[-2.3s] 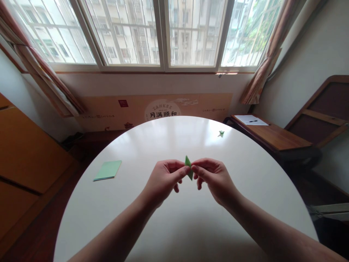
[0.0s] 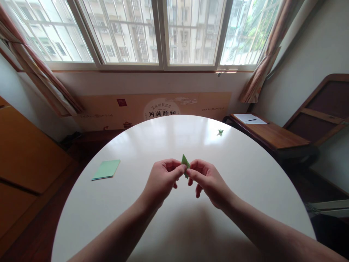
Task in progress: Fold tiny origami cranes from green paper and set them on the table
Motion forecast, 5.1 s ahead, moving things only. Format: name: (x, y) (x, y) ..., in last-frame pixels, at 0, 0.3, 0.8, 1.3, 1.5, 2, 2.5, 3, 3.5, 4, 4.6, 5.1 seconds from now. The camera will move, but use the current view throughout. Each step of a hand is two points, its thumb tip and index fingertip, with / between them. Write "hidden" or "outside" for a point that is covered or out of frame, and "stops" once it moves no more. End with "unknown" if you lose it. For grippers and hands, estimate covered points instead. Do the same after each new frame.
folded green origami paper: (185, 165) (186, 167) (184, 170) (187, 166) (186, 167) (189, 172) (189, 175) (188, 173) (187, 170) (186, 169) (190, 172) (184, 168)
left hand: (187, 168)/(187, 172) (189, 168)/(188, 173) (189, 165)/(187, 174) (187, 168)/(187, 172) (186, 168)/(187, 174) (189, 171)/(189, 177) (189, 173)/(188, 178) (189, 171)/(186, 176) (188, 167)/(186, 173) (189, 172)/(187, 177) (190, 173)/(189, 179) (188, 167)/(187, 174)
right hand: (185, 170)/(186, 174) (186, 172)/(187, 176) (183, 174)/(186, 179) (187, 171)/(189, 175) (186, 171)/(187, 174) (190, 170)/(192, 174) (191, 175)/(192, 177) (190, 171)/(191, 176) (190, 176)/(191, 181) (188, 175)/(189, 180) (190, 168)/(192, 174) (189, 165)/(188, 172)

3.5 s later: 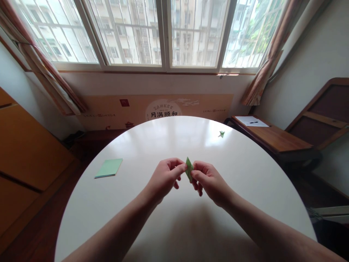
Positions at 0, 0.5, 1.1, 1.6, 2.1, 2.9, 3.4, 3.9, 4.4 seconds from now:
right hand: (192, 175)/(193, 180) (190, 174)/(190, 179) (192, 168)/(194, 173) (191, 164)/(190, 171) (191, 166)/(188, 170) (186, 169)/(195, 168) (189, 165)/(189, 169) stops

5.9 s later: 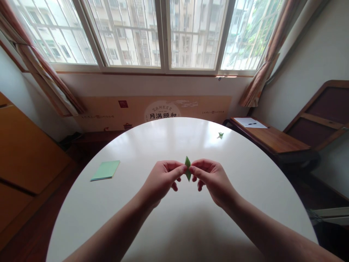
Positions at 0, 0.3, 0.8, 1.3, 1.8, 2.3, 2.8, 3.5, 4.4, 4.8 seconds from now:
left hand: (191, 168)/(191, 174) (190, 171)/(190, 172) (188, 169)/(189, 173) (189, 171)/(191, 173) (188, 171)/(190, 173) (189, 172)/(188, 177) (189, 167)/(189, 172) (187, 168)/(185, 170) (188, 167)/(187, 168) (189, 166)/(190, 169)
right hand: (189, 168)/(189, 169) (188, 169)/(188, 171) (188, 169)/(187, 171) (188, 169)/(187, 172) (185, 172)/(186, 176) (184, 175)/(184, 179) (187, 172)/(187, 175) (186, 171)/(185, 172) (186, 169)/(183, 170) (190, 166)/(186, 167)

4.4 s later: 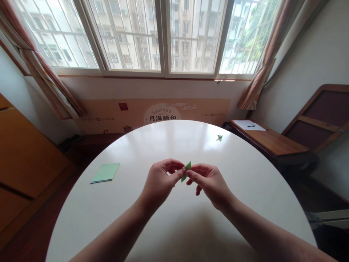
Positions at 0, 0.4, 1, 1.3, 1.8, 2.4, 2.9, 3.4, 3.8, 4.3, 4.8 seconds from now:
left hand: (188, 170)/(186, 170) (189, 168)/(190, 171) (191, 172)/(191, 179) (192, 174)/(189, 178) (190, 170)/(190, 172) (190, 170)/(190, 173) (189, 167)/(188, 170) (190, 173)/(190, 170) (190, 171)/(190, 174) (189, 175)/(188, 180) (188, 171)/(188, 175)
right hand: (186, 171)/(183, 172) (189, 168)/(186, 170) (188, 172)/(189, 176) (188, 171)/(186, 175) (188, 170)/(186, 173) (187, 173)/(186, 176) (190, 169)/(188, 172) (190, 169)/(188, 170) (191, 171)/(187, 174) (188, 172)/(186, 175) (188, 173)/(184, 175)

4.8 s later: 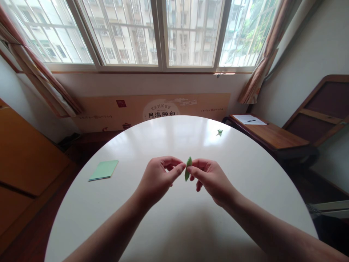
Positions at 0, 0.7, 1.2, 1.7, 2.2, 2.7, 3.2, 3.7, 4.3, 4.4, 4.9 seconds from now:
folded green origami paper: (188, 168) (184, 168) (187, 167) (188, 169) (185, 162) (188, 169) (188, 165) (194, 165) (189, 166) stops
left hand: (186, 166)/(187, 170) (186, 163)/(185, 170) (188, 169)/(188, 173) (188, 169)/(188, 175) (186, 163)/(186, 170) (182, 167)/(186, 164) (181, 163)/(183, 164) (184, 165)/(184, 167) stops
right hand: (186, 168)/(183, 170) (186, 165)/(183, 169) (187, 166)/(186, 172) (187, 168)/(188, 174) (184, 169)/(183, 170) (188, 176)/(188, 177) (189, 167)/(187, 163) (187, 166)/(185, 168) (187, 166)/(186, 171) (187, 165)/(186, 171) (185, 168)/(187, 175)

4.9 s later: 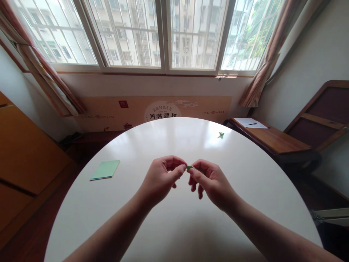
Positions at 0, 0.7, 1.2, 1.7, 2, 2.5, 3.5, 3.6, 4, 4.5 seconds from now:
left hand: (186, 167)/(188, 169) (182, 159)/(184, 161) (190, 168)/(189, 173) (188, 166)/(187, 173) (188, 170)/(190, 174) (189, 170)/(187, 179) (187, 169)/(190, 171) (187, 169)/(191, 171) (186, 168)/(187, 166) (186, 166)/(189, 165)
right hand: (188, 169)/(189, 176) (187, 168)/(187, 175) (190, 166)/(187, 170) (187, 170)/(187, 174) (188, 169)/(187, 174) (188, 167)/(187, 172) (188, 168)/(188, 168) (189, 169)/(187, 167) stops

